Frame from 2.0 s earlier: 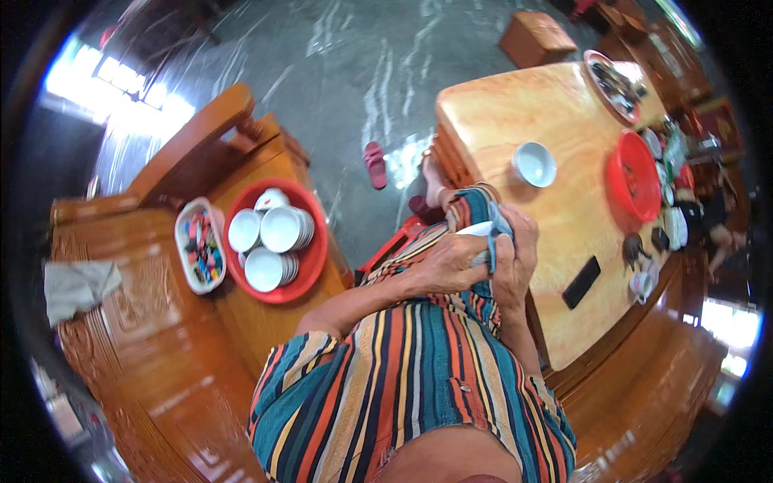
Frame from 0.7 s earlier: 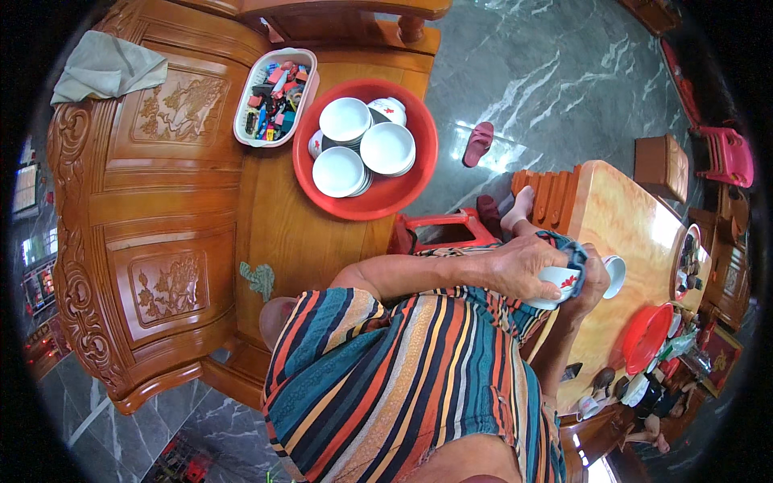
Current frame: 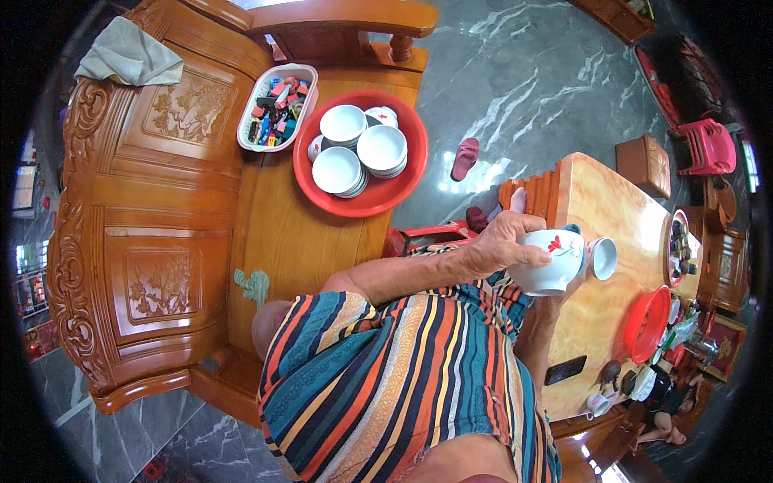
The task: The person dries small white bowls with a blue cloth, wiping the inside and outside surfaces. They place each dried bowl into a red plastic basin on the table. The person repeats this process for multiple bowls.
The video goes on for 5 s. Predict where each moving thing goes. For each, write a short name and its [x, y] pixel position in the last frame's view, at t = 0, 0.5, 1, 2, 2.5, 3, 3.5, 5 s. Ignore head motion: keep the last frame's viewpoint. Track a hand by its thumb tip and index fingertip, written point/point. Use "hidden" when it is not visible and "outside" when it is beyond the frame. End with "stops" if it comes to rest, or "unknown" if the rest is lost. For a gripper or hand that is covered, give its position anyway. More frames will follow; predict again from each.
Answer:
small white bowl with red flower: [547, 262] [544, 279] [528, 265] [593, 270] [571, 266] [581, 285] [598, 284] [596, 287]
blue patterned cloth: [572, 231] [564, 238] [538, 241] [584, 240] [595, 263] [598, 267] [601, 254] [596, 265]
left hand: [546, 261]/[554, 244] [548, 296]/[555, 274] [527, 288]/[526, 275] [592, 286]/[593, 267] [570, 298]/[578, 284] [578, 301]/[580, 284] [592, 303]/[590, 283] [592, 306]/[592, 284]
right hand: [583, 246]/[568, 235] [580, 254]/[565, 246] [554, 242]/[547, 242] [603, 267]/[593, 246] [598, 272]/[603, 260] [609, 281]/[601, 260] [611, 282]/[607, 256] [597, 267]/[586, 263]

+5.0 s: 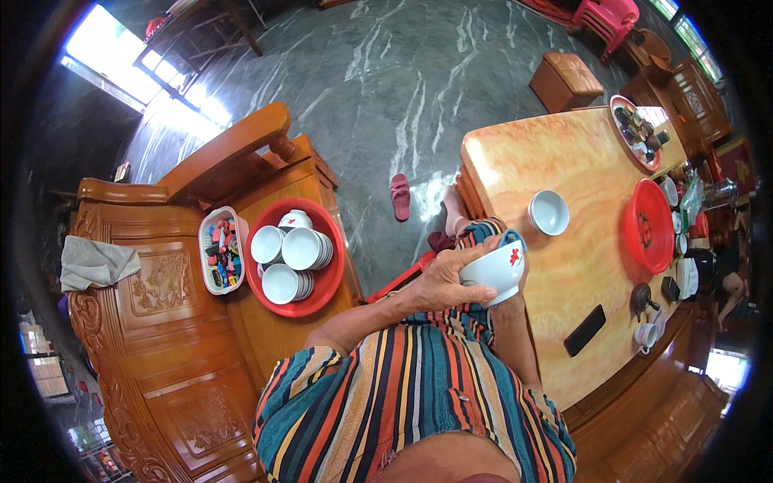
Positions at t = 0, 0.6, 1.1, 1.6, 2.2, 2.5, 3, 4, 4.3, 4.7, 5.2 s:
small white bowl with red flower: [495, 273] [470, 271] [488, 280] [489, 280] [474, 288] [487, 276] [488, 278] [488, 289] [496, 283] [494, 289] [482, 293]
blue patterned cloth: [512, 238] [481, 263] [513, 248] [515, 251] [489, 263] [515, 249] [515, 251] [514, 259] [508, 249] [523, 262] [496, 270]
left hand: [496, 296]/[494, 271] [485, 297]/[480, 280] [490, 300]/[482, 281] [489, 293]/[481, 283] [480, 296]/[475, 283] [485, 287]/[478, 277] [488, 292]/[481, 279] [486, 303]/[480, 290] [495, 296]/[488, 286] [492, 305]/[483, 291] [486, 306]/[481, 291]
right hand: [517, 237]/[497, 245] [493, 251]/[489, 255] [517, 238]/[498, 251] [522, 245]/[499, 257] [501, 246]/[494, 266] [522, 245]/[500, 247] [520, 250]/[500, 249] [525, 249]/[508, 261] [513, 256]/[496, 253] [532, 254]/[507, 262] [512, 256]/[499, 266]

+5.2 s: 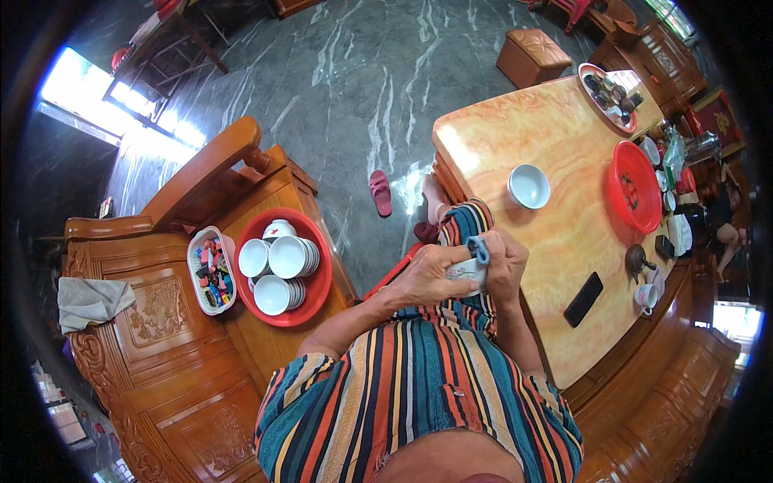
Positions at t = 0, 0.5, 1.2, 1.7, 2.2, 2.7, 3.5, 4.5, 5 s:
small white bowl with red flower: [467, 275] [477, 265] [480, 275] [477, 271] [476, 258] [476, 272] [471, 261] stops
blue patterned cloth: [478, 250] [500, 231] [496, 249] [500, 240] [497, 228] [495, 248] [504, 229] stops
left hand: [474, 287]/[466, 274] [480, 283]/[475, 268] [480, 290]/[476, 275] [477, 286]/[471, 272] [486, 275]/[480, 263] [480, 287]/[476, 273] [484, 276]/[476, 267] [479, 279]/[464, 270] [476, 279]/[471, 265]
right hand: [492, 233]/[481, 246] [505, 230]/[485, 242] [515, 234]/[495, 245] [510, 226]/[493, 237] [504, 232]/[486, 234] [511, 233]/[493, 245] [509, 227]/[492, 237] [512, 220]/[491, 230] [502, 228]/[485, 239]

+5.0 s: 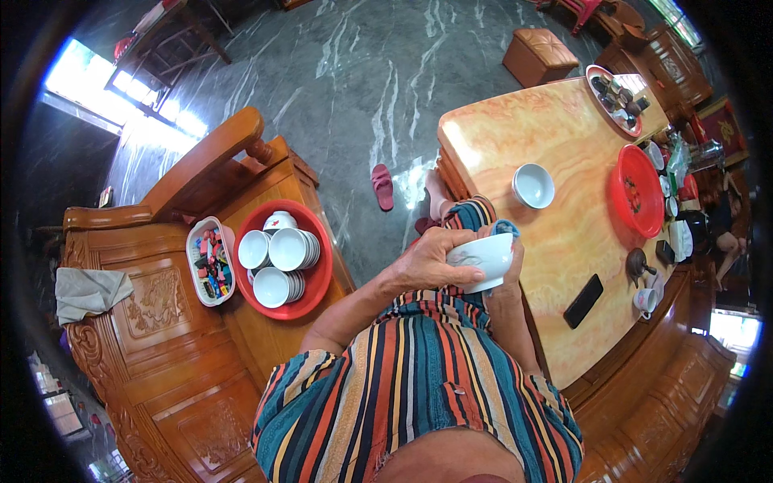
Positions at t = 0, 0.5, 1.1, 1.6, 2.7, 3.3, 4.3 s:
small white bowl with red flower: [482, 262] [459, 271] [390, 242] [268, 271] [270, 288] stops
blue patterned cloth: [504, 229] [476, 248] [440, 274] [428, 253] [437, 259] [539, 251] [548, 276]
left hand: [481, 277]/[476, 263] [472, 279]/[469, 266] [402, 237]/[414, 223] [288, 268]/[283, 272] [294, 280]/[288, 282] [391, 214]/[390, 214] [513, 173]/[512, 167]
right hand: [507, 226]/[489, 236] [488, 230]/[478, 242] [451, 211]/[439, 219] [434, 221]/[422, 231] [446, 229]/[432, 232] [561, 241]/[551, 231] [569, 273]/[550, 251]

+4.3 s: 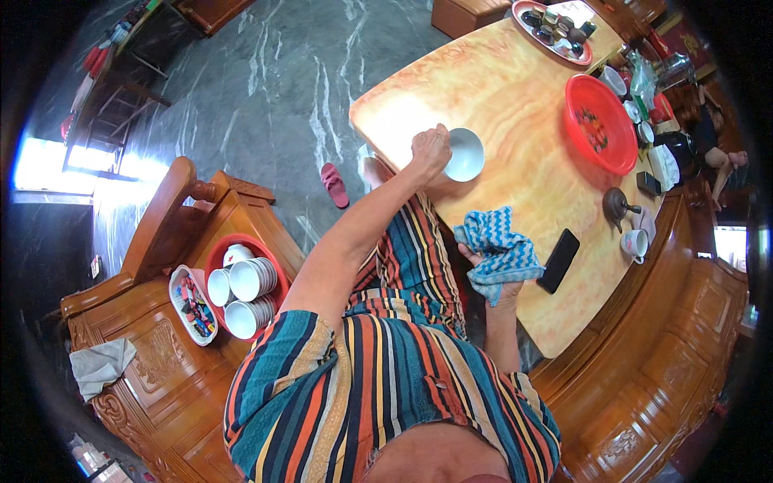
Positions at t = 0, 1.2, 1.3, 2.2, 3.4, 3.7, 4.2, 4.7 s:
blue patterned cloth: [498, 252] [400, 217] [397, 218] [391, 250] [379, 262] [376, 264] [383, 230] [384, 246]
small white bowl with red flower: [461, 155] [357, 246] [357, 247] [363, 225] [338, 244] [340, 248] [345, 258] [352, 229]
left hand: [441, 145]/[439, 138] [359, 269]/[345, 231] [359, 270]/[346, 233] [352, 252]/[336, 211] [338, 250]/[325, 221] [337, 259]/[327, 226] [351, 271]/[343, 233] [346, 247]/[321, 209]
right hand: [523, 244]/[496, 224] [388, 236]/[383, 222] [385, 239]/[380, 225] [366, 241]/[378, 210] [361, 249]/[360, 228] [359, 253]/[357, 234] [372, 256]/[367, 248] [362, 233]/[365, 209]

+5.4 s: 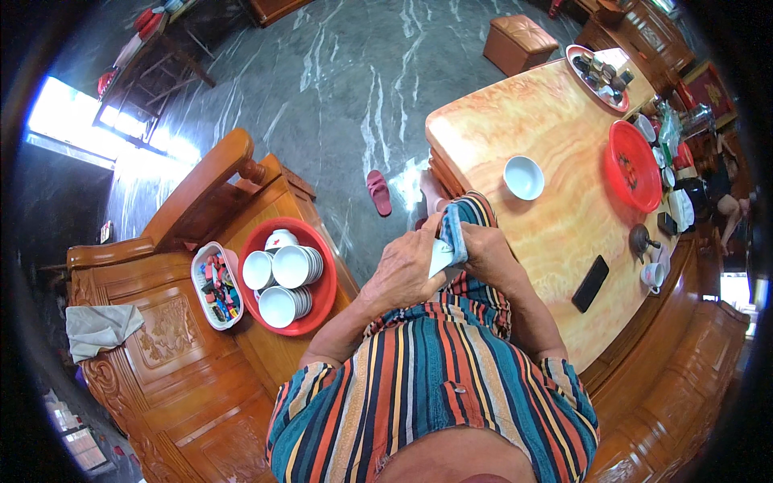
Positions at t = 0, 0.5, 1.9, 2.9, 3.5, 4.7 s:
blue patterned cloth: [454, 235] [455, 256] [463, 244] [453, 256] [460, 229] [465, 229]
small white bowl with red flower: [442, 254] [447, 234] [462, 214] [449, 233] [445, 249] [447, 247]
left hand: [435, 269]/[434, 214] [436, 246]/[414, 197] [442, 236]/[429, 192] [434, 245]/[428, 211] [437, 266]/[438, 239] [439, 264]/[448, 212]
right hand: [454, 251]/[450, 229] [448, 236]/[443, 225] [449, 228]/[455, 202] [448, 237]/[442, 225] [447, 259]/[447, 245] [454, 253]/[455, 235]

